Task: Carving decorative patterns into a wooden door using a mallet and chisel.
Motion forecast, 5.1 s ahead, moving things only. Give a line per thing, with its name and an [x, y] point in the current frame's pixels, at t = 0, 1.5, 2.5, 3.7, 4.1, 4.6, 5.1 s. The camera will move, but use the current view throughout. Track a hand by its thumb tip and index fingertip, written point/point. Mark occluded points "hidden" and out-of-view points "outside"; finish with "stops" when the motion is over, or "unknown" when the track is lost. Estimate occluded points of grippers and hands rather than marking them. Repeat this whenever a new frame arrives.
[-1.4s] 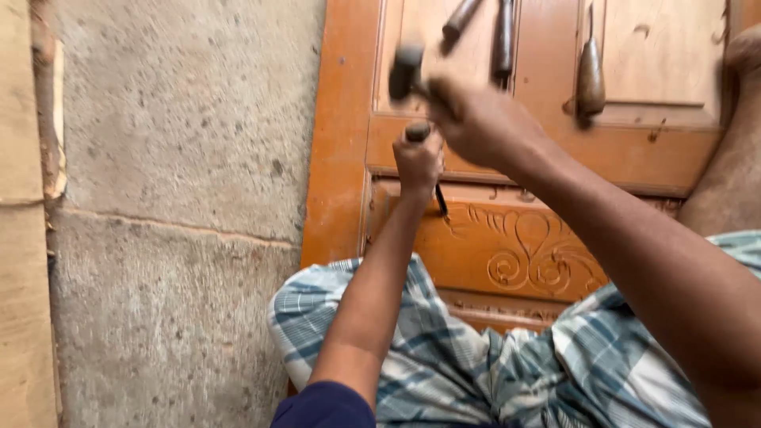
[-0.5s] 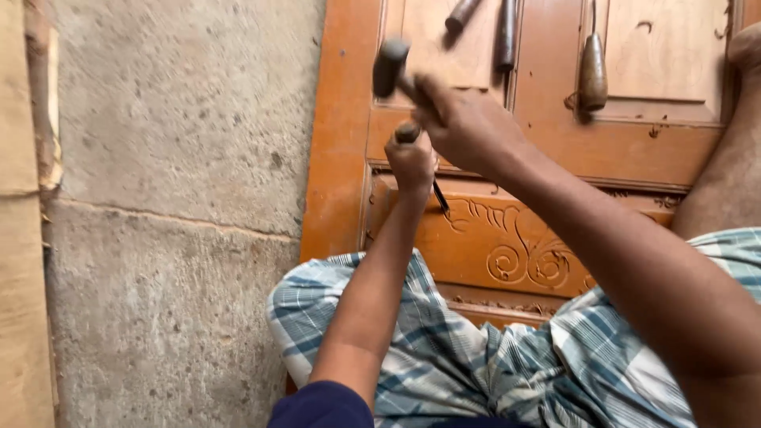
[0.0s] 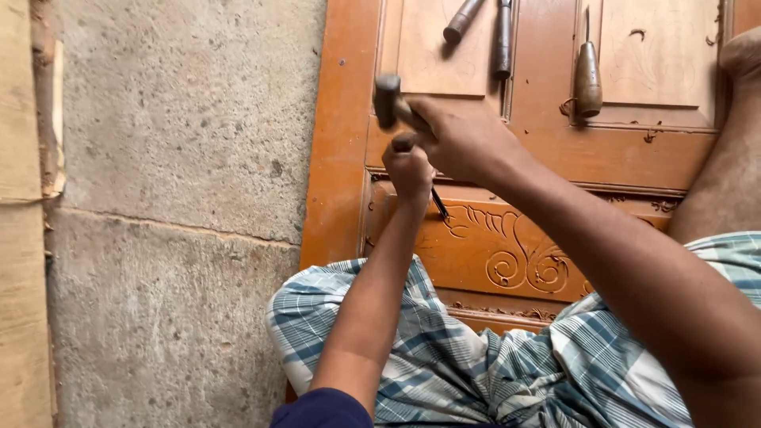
metal-headed hammer with wooden handle: [396, 106] [566, 241] [546, 248] [547, 238] [546, 219] [480, 65] [436, 101]
narrow carving chisel with wooden handle: [422, 177] [467, 201] [426, 142] [445, 162] stops
left hand: [416, 139]/[420, 140] [479, 157]/[476, 164] [457, 139]/[451, 138] [467, 129]/[456, 143] [469, 130]/[459, 144] [472, 128]/[463, 139] [448, 144]/[452, 142]
right hand: [416, 141]/[418, 111] [515, 243]/[516, 213] [529, 273]/[552, 265] [534, 266]/[546, 258] [535, 252]/[543, 237] [485, 119]/[491, 83] [455, 111]/[458, 97]

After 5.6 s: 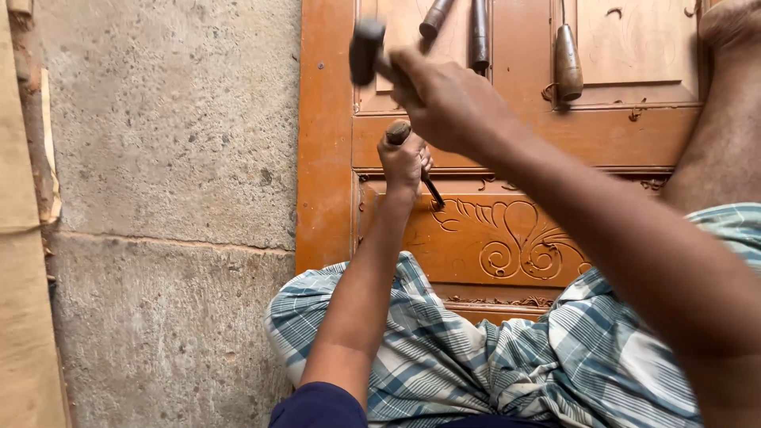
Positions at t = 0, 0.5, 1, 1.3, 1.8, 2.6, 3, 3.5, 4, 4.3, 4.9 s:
metal-headed hammer with wooden handle: [376, 58] [388, 109] [348, 50] [340, 62] [375, 130] [323, 73] [351, 112] [349, 127] [374, 148] [375, 149] [348, 101]
narrow carving chisel with wooden handle: [416, 165] [419, 169] [415, 171] [414, 173] [416, 179] [414, 186] [416, 185] [424, 188] [421, 188] [421, 188] [427, 190]
left hand: [423, 128]/[419, 138] [411, 134]/[413, 134] [411, 135]/[407, 143] [413, 136]/[408, 146] [407, 149]/[402, 144] [406, 150]/[406, 161] [408, 153]/[409, 159] [412, 153]/[417, 165] [412, 162]/[406, 152] [414, 158]/[413, 164] [420, 157]/[420, 166]
right hand: [401, 98]/[404, 80] [406, 117]/[408, 110] [372, 106]/[375, 94] [372, 107]/[374, 93] [391, 139]/[392, 122] [350, 119]/[347, 91] [381, 144]/[372, 119] [387, 150]/[382, 133] [391, 155]/[383, 128] [392, 155]/[385, 134] [377, 144]/[375, 123]

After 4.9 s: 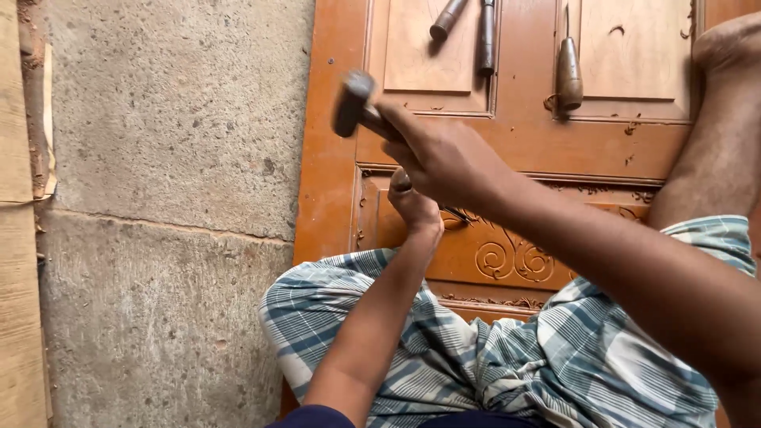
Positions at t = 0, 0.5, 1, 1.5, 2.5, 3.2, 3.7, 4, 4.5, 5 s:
metal-headed hammer with wooden handle: [361, 109] [390, 169] [391, 166] [375, 130] [393, 127] [422, 169] [403, 131] [409, 149] [439, 169] [439, 129]
narrow carving chisel with wooden handle: [427, 200] [431, 208] [432, 206] [432, 205] [433, 205] [445, 213] [451, 208] [454, 213] [459, 216] [465, 207]
left hand: [422, 167]/[421, 176] [429, 179]/[419, 168] [436, 174]/[424, 167] [433, 177]/[427, 174] [445, 178]/[442, 188] [444, 182]/[435, 169] [453, 178]/[447, 192] [454, 181]/[449, 177] [456, 186]/[454, 174] [466, 181]/[464, 182]
right hand: [388, 154]/[386, 132] [418, 180]/[418, 164] [412, 185]/[415, 158] [402, 172]/[401, 143] [418, 166]/[419, 145] [433, 178]/[429, 150] [429, 172]/[430, 148] [443, 181]/[442, 159] [457, 174]/[452, 149] [464, 171]/[463, 143]

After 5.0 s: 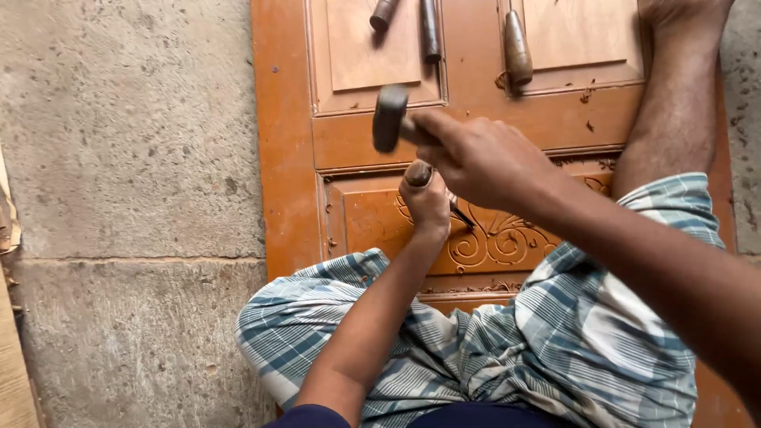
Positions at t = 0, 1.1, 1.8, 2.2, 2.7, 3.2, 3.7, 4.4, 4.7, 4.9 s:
metal-headed hammer with wooden handle: [398, 122] [428, 140] [442, 120] [514, 169] [509, 194] stops
narrow carving chisel with wooden handle: [441, 196] [445, 198] [446, 199] [401, 211] [312, 246] [302, 253] [295, 260] [295, 269] [292, 257] [295, 256]
left hand: [438, 169]/[436, 171] [449, 164]/[446, 169] [457, 164]/[453, 172] [409, 165]/[400, 176] [317, 215]/[312, 226] [271, 231]/[280, 215] [266, 237]/[270, 225] [283, 243]/[278, 232] [278, 230]/[278, 222] [276, 229]/[278, 220]
right hand: [426, 163]/[422, 134] [444, 148]/[440, 121] [455, 151]/[455, 132] [511, 191]/[506, 177] [451, 265]/[444, 261] [446, 251]/[444, 233] [417, 312]/[410, 296] [356, 347]/[359, 328] [378, 352]/[364, 321] [458, 264]/[465, 228]

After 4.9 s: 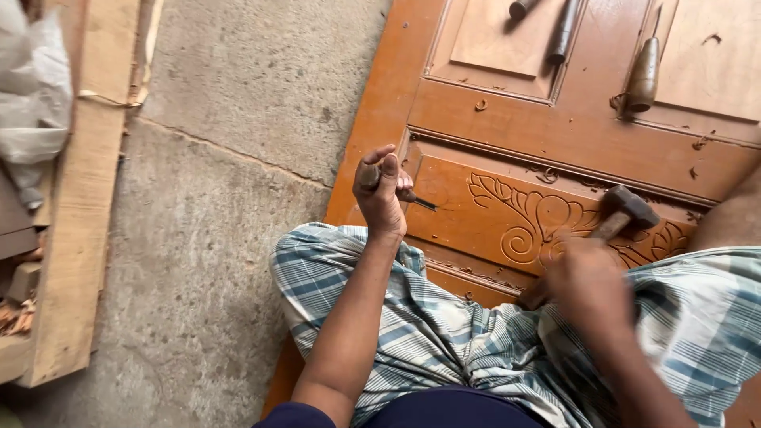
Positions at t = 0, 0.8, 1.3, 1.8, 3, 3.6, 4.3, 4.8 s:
metal-headed hammer with wooden handle: [620, 220] [585, 211] [588, 211] [588, 214] [373, 134] [361, 151] [336, 161] [334, 160]
left hand: [392, 158]/[393, 152] [404, 162]/[405, 159] [411, 162]/[410, 161] [416, 163]/[414, 163] [422, 165]/[420, 166] [415, 168]/[408, 172] [386, 172]/[392, 155] [383, 173]/[395, 157]
right hand: [543, 262]/[563, 231] [569, 244]/[579, 226] [564, 249]/[583, 229] [564, 252]/[588, 231] [400, 167]/[395, 132] [376, 167]/[389, 152] [356, 172]/[361, 160] [364, 185]/[355, 165]

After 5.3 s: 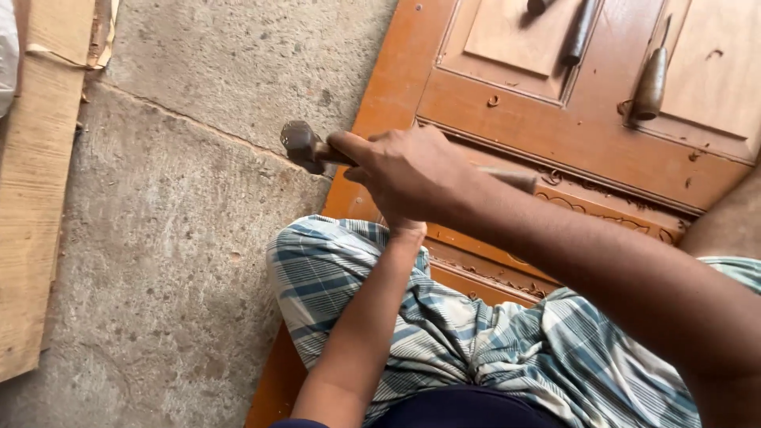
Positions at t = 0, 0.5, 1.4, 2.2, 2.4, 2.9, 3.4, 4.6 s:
metal-headed hammer with wooden handle: [312, 149] [355, 171] [327, 166] [370, 187] [345, 176] [364, 194] [361, 182] [356, 204]
left hand: [402, 171]/[393, 154] [407, 177]/[412, 176] [385, 189]/[400, 166] [406, 185]/[419, 185] [407, 188]/[419, 179] [410, 194]/[424, 181] [434, 194]/[421, 190] [470, 212]/[464, 203]
right hand: [350, 177]/[342, 143] [387, 185]/[373, 164] [360, 193]/[348, 161] [392, 196]/[386, 186] [383, 199]/[370, 177] [393, 206]/[378, 186] [400, 205]/[380, 174] [400, 223]/[379, 193]

